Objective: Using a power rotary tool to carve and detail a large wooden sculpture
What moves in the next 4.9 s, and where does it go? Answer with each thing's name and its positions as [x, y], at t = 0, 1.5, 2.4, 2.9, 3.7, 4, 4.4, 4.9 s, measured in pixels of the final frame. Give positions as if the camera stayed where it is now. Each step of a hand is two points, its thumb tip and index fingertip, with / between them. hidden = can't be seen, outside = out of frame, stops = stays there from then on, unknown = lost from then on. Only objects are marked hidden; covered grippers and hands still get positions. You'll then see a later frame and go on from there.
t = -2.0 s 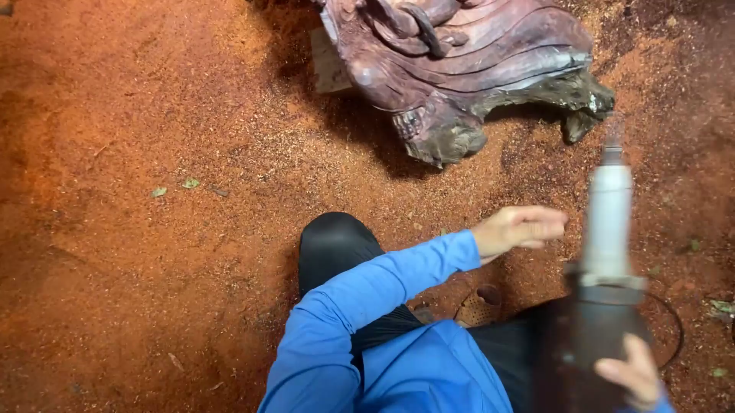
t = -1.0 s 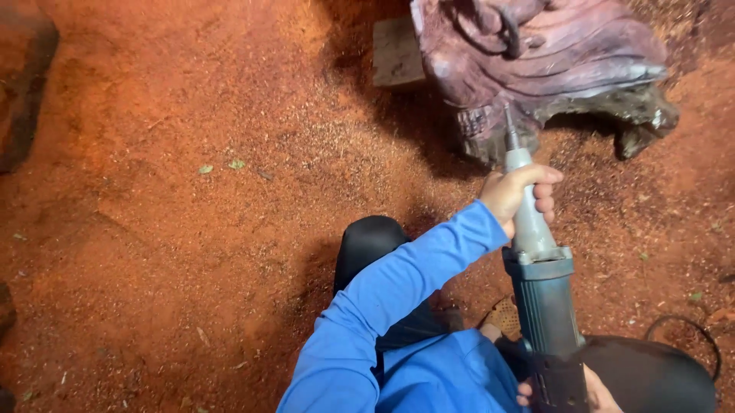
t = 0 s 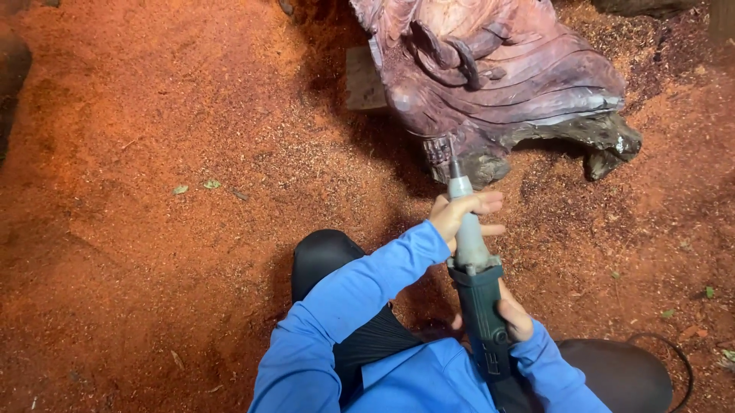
corded green and gray rotary tool: [475, 273] [454, 244] [452, 245] [452, 247] stops
left hand: [486, 209]/[500, 197] [454, 174]/[436, 174] [453, 180]/[440, 181] [455, 183]/[434, 179] [459, 188]/[441, 182] [461, 188]/[436, 178] [462, 191]/[442, 186] [462, 190]/[444, 185]
right hand: [499, 303]/[467, 281] [457, 254]/[456, 207] [454, 252]/[448, 213] [453, 255]/[448, 215] [458, 260]/[449, 221] [453, 262]/[446, 224] stops

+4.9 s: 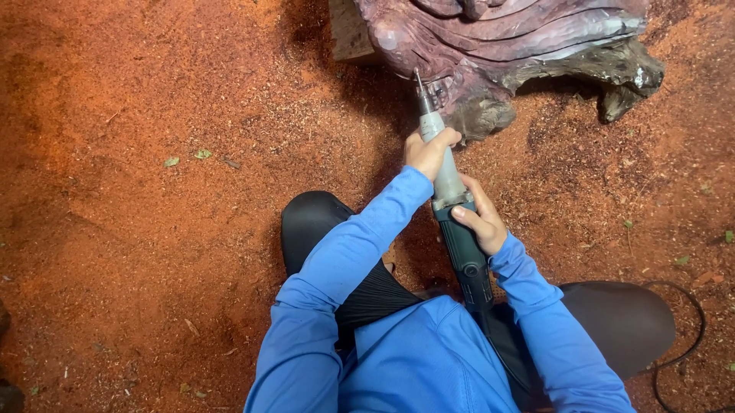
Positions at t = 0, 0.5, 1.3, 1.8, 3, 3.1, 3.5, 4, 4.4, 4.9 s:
left hand: [460, 141]/[442, 138] [452, 134]/[433, 133] [459, 138]/[431, 130] [458, 141]/[430, 132] [456, 136]/[437, 133] [458, 138]/[437, 131] [450, 134]/[432, 131] [457, 139]/[436, 136] [453, 134]/[426, 132] [458, 143]/[443, 140]

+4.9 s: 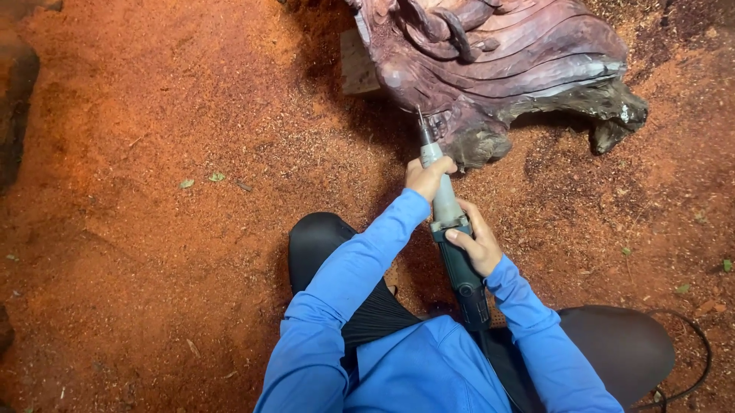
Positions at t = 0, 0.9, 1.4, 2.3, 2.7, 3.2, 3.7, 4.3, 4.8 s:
corded green and gray rotary tool: [451, 229] [453, 231] [452, 226] [456, 228] [467, 228] stops
left hand: [456, 169]/[442, 167] [458, 171]/[437, 165] [462, 163]/[445, 162] [464, 169]/[443, 165] [475, 165]/[466, 159] [470, 163]/[461, 156] [472, 161]/[458, 159] stops

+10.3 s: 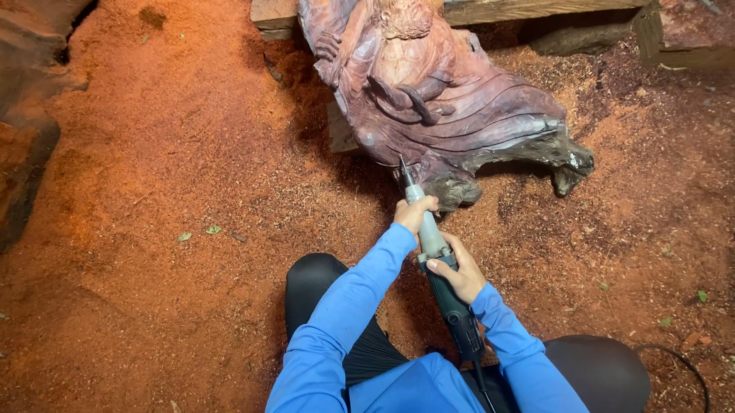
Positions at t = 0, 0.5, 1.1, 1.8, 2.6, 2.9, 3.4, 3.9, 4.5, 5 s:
corded green and gray rotary tool: [436, 260] [437, 260] [440, 262] [446, 247] [443, 245] [447, 248] [448, 251] [449, 249] [451, 252] [453, 255]
left hand: [440, 207]/[422, 206] [443, 207]/[420, 205] [442, 211]/[426, 211] [441, 187]/[427, 188] [439, 187]/[425, 187] [442, 189]/[424, 190] [444, 193]/[426, 193] [446, 194]/[427, 194] [450, 196]/[427, 196] [451, 200]/[429, 200]
right hand: [428, 262]/[434, 233] [427, 263]/[434, 233] [432, 265]/[437, 237] [453, 298]/[469, 238] [452, 298]/[462, 236] [456, 302]/[466, 239] [458, 305]/[469, 242] [457, 301]/[469, 239] [459, 306]/[471, 243] [460, 306]/[474, 244]

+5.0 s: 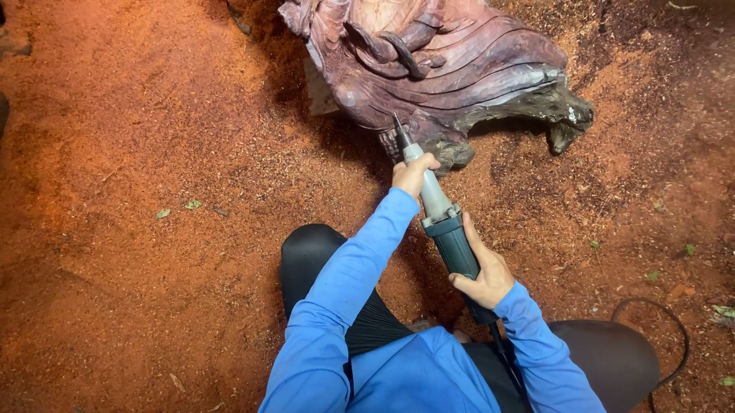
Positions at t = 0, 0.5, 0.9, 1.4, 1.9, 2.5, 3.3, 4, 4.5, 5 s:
corded green and gray rotary tool: [443, 224] [429, 213] [429, 213] [426, 212] [420, 210] [427, 216] [442, 223] stops
left hand: [441, 165]/[418, 165] [424, 149]/[404, 151] [424, 149]/[405, 151] [418, 151]/[401, 152] [416, 146]/[399, 146] [426, 154]/[409, 155] [442, 163]/[422, 167] [445, 166]/[422, 169] [440, 164]/[420, 168] [443, 171]/[430, 175]
right hand: [451, 277]/[465, 213] [438, 267]/[449, 201] [437, 271]/[448, 205] [434, 270]/[445, 203] [427, 263]/[439, 194] [435, 271]/[450, 205] [448, 279]/[464, 212] [450, 280]/[466, 215] stops

